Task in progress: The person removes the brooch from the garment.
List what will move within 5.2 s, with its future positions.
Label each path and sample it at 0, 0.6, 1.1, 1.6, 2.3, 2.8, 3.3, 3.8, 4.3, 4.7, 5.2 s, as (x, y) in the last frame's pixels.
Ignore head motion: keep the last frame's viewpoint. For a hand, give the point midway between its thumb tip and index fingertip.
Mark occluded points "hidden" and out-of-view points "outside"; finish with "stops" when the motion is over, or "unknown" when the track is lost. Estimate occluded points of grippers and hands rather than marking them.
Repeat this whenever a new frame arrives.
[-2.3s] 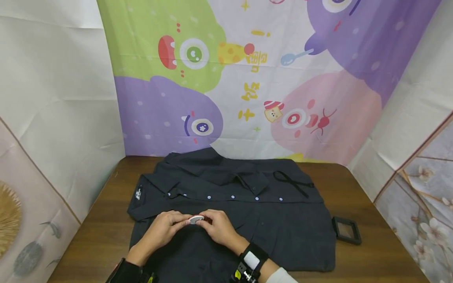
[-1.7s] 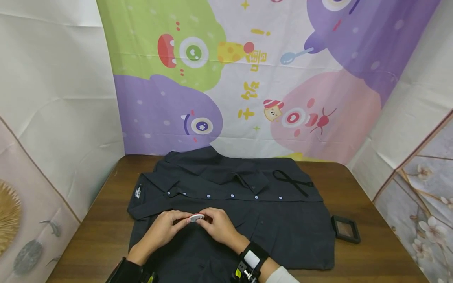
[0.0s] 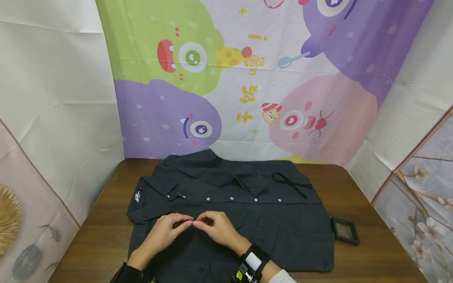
round red and white brooch: (197, 222) (198, 223) (199, 226) (199, 226) (200, 223) (200, 222) (200, 222) (198, 224) (199, 223) (202, 219) (206, 220)

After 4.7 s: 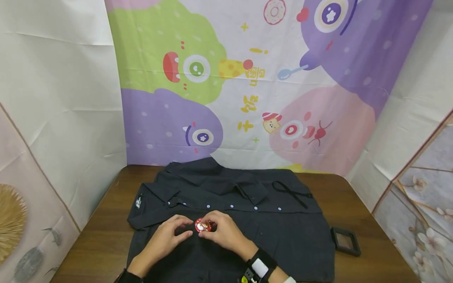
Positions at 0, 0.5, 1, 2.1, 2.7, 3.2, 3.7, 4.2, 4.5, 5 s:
round red and white brooch: (202, 226) (206, 226) (210, 225) (213, 225) (215, 224) (218, 223) (221, 223) (226, 218) (228, 217) (235, 216)
left hand: (193, 224) (193, 226) (193, 228) (190, 231) stops
right hand: (200, 225) (203, 225) (205, 223) (209, 223) (211, 221) (214, 221) (217, 220) (221, 215) (223, 216) (229, 215)

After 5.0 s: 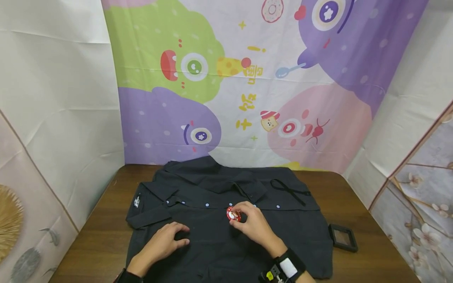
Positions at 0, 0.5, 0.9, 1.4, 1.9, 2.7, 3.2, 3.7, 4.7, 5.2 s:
round red and white brooch: (234, 215) (235, 212) (236, 211) (238, 212) (240, 213) (247, 213) (252, 212) (257, 212) (270, 212) (275, 212)
right hand: (228, 213) (229, 210) (230, 210) (232, 212) (234, 212) (241, 211) (246, 210) (251, 210) (263, 210) (267, 209)

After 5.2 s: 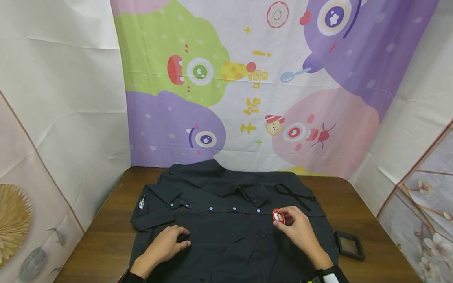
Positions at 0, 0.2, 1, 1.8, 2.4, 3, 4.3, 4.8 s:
round red and white brooch: (279, 217) (280, 217) (290, 217) (304, 222) (311, 223) (323, 228) (342, 234) (347, 236)
right hand: (271, 213) (273, 213) (282, 213) (295, 217) (302, 219) (313, 224) (331, 228) (336, 231)

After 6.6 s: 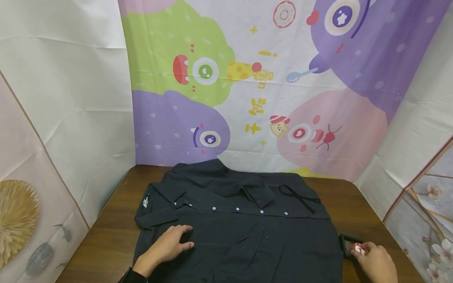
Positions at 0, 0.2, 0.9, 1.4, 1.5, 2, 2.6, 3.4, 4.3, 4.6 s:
right hand: (348, 245) (346, 244) (343, 240) (343, 242) (343, 242) (344, 242) (344, 242) (343, 240) (337, 234) (336, 233)

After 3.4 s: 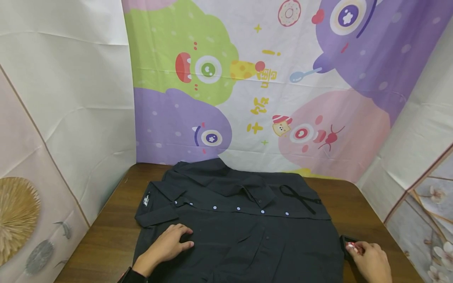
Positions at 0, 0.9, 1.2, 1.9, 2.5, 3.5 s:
right hand: (344, 241) (338, 235) (337, 234) (333, 229) (325, 227) (313, 224)

